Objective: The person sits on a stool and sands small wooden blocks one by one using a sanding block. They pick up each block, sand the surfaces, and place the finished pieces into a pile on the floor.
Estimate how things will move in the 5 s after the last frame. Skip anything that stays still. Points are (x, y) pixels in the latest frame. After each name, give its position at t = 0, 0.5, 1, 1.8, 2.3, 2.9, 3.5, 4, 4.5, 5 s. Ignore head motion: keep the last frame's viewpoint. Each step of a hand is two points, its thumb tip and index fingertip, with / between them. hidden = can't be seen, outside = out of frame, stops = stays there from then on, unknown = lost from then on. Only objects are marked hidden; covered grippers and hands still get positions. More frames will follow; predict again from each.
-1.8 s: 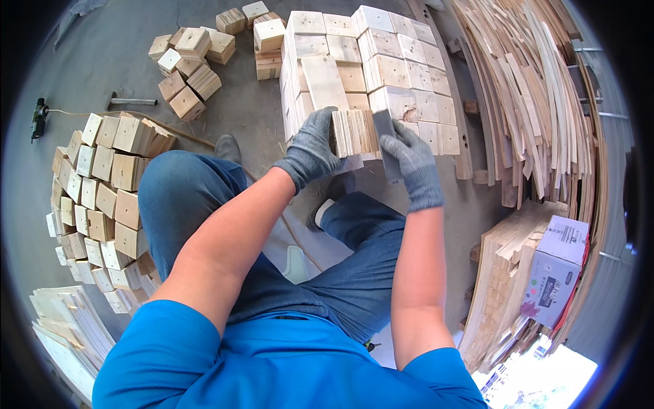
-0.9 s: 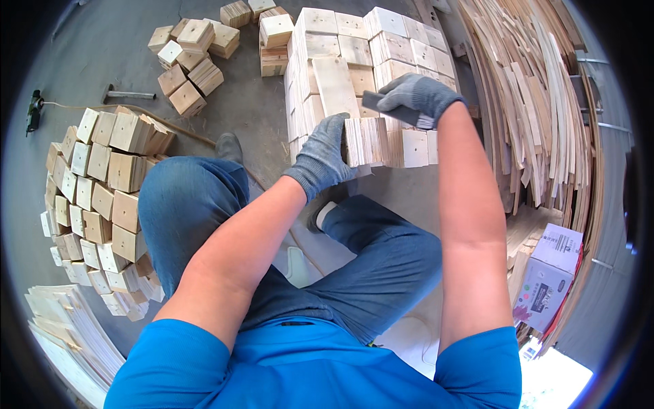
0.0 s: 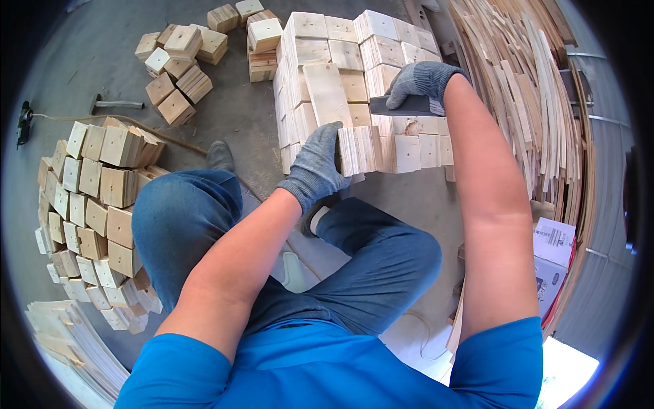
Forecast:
dark gray sanding block: (405, 105) (366, 120) (385, 121) (381, 149) (376, 126) (382, 189) (374, 117) (380, 193) (393, 199) (379, 99)
right hand: (387, 107)/(391, 101) (350, 125)/(353, 117) (374, 126)/(368, 108) (367, 159)/(382, 131) (363, 134)/(380, 107) (363, 197)/(386, 168) (359, 124)/(376, 101) (362, 204)/(383, 178) (378, 209)/(401, 183) (369, 109)/(377, 86)

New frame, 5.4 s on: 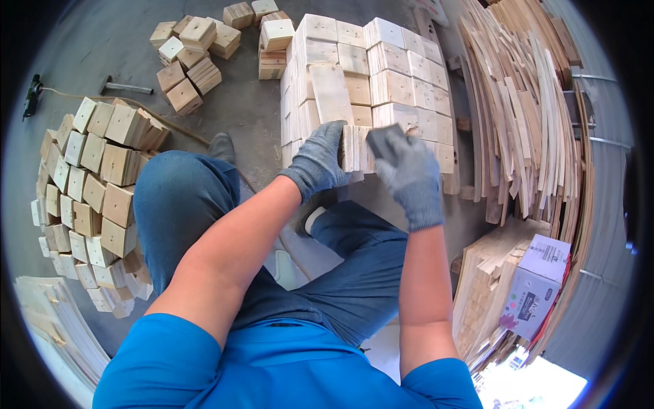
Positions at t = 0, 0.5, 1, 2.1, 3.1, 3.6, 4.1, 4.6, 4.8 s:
dark gray sanding block: (392, 150) (407, 182) (391, 162) (396, 183) (400, 184) (391, 181) (358, 153) (363, 160) (362, 183)
layered wooden block with a notch: (359, 148) (358, 145) (340, 140) (345, 136) (352, 138) (345, 135) (343, 127) (354, 130) (357, 141)
left hand: (354, 169)/(344, 123) (349, 166)/(346, 125) (334, 162)/(335, 121) (339, 167)/(334, 116) (319, 180)/(346, 142) (339, 173)/(322, 112) (345, 162)/(335, 122) (345, 157)/(341, 122) (345, 158)/(342, 124)
right hand: (379, 164)/(391, 138) (394, 190)/(414, 167) (375, 172)/(397, 148) (380, 196)/(403, 171) (384, 193)/(407, 170) (374, 194)/(398, 169) (345, 167)/(365, 136) (346, 171)/(368, 142) (342, 196)/(366, 167)

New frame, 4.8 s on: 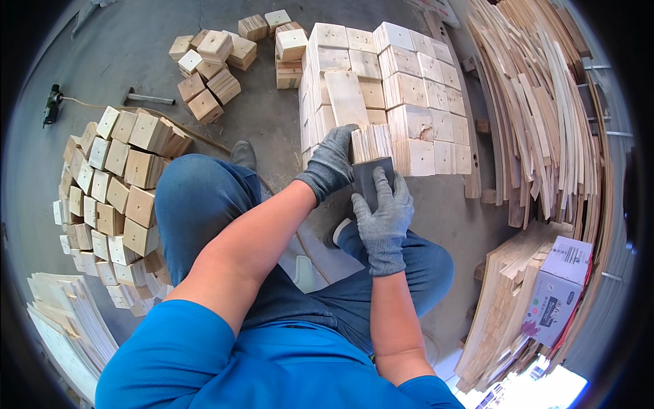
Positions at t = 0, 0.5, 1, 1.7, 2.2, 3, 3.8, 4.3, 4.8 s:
dark gray sanding block: (376, 184) (386, 114) (375, 165) (372, 181) (388, 109) (396, 110) (396, 133) (400, 170) (389, 111)
right hand: (357, 197)/(379, 168) (369, 123)/(389, 99) (356, 174)/(377, 146) (353, 191)/(376, 162) (372, 118)/(393, 95) (382, 116)/(401, 97) (382, 140)/(402, 116) (389, 172)/(411, 155) (379, 111)/(396, 95)

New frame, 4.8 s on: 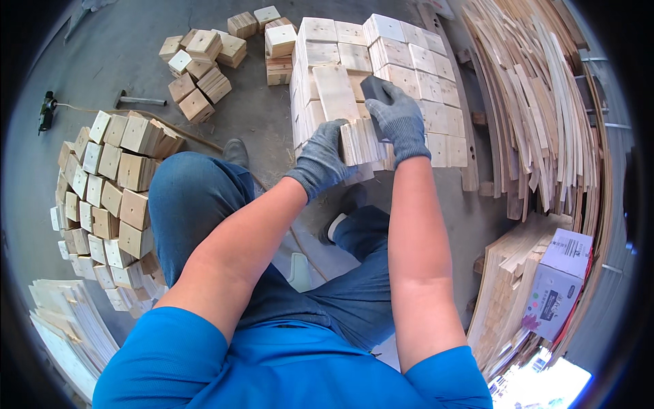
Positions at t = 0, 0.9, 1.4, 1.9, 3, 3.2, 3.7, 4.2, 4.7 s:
dark gray sanding block: (380, 104) (382, 103) (390, 175) (385, 104) (362, 164) (378, 204) (440, 182) (432, 179) (428, 176)
left hand: (357, 164)/(346, 123) (357, 163)/(346, 122) (355, 163)/(346, 122) (358, 164)/(347, 123) (351, 158)/(347, 124) (347, 161)/(340, 122) (343, 163)/(331, 111) (342, 156)/(345, 108) (329, 169)/(351, 143)
right hand: (370, 104)/(387, 87) (370, 110)/(387, 88) (370, 181)/(396, 157) (368, 114)/(387, 90) (344, 178)/(365, 145) (358, 215)/(382, 189) (424, 185)/(450, 171) (413, 183)/(440, 169) (411, 184)/(437, 166)

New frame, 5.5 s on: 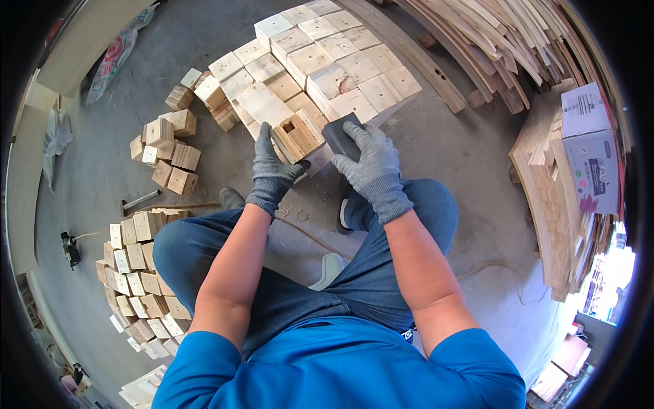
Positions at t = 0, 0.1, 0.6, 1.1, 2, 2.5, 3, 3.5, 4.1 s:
dark gray sanding block: (349, 141) (345, 141) (334, 137) (337, 139) (336, 138) (333, 134) (329, 127) (322, 114) (348, 151)
left hand: (307, 164)/(264, 124) (307, 162)/(264, 123) (309, 163)/(272, 125) (309, 163)/(273, 125) stops
right hand: (338, 158)/(349, 125) (334, 159)/(346, 125) (324, 158)/(335, 120) (328, 163)/(338, 121) (327, 162)/(335, 123) (324, 155)/(330, 117) (320, 147)/(326, 110) (313, 132)/(318, 98) (337, 170)/(345, 132)

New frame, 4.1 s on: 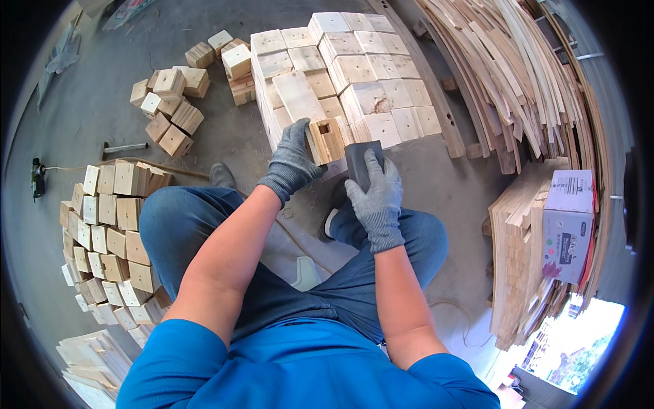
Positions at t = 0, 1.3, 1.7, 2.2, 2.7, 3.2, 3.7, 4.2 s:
dark gray sanding block: (367, 168) (360, 148) (365, 137) (374, 174) (368, 137) (378, 181) (348, 107) (370, 180)
right hand: (350, 182)/(370, 150) (345, 163)/(362, 132) (349, 154)/(364, 123) (355, 192)/(372, 161) (353, 158)/(367, 127) (360, 197)/(378, 166) (333, 123)/(348, 94) (353, 195)/(371, 164)

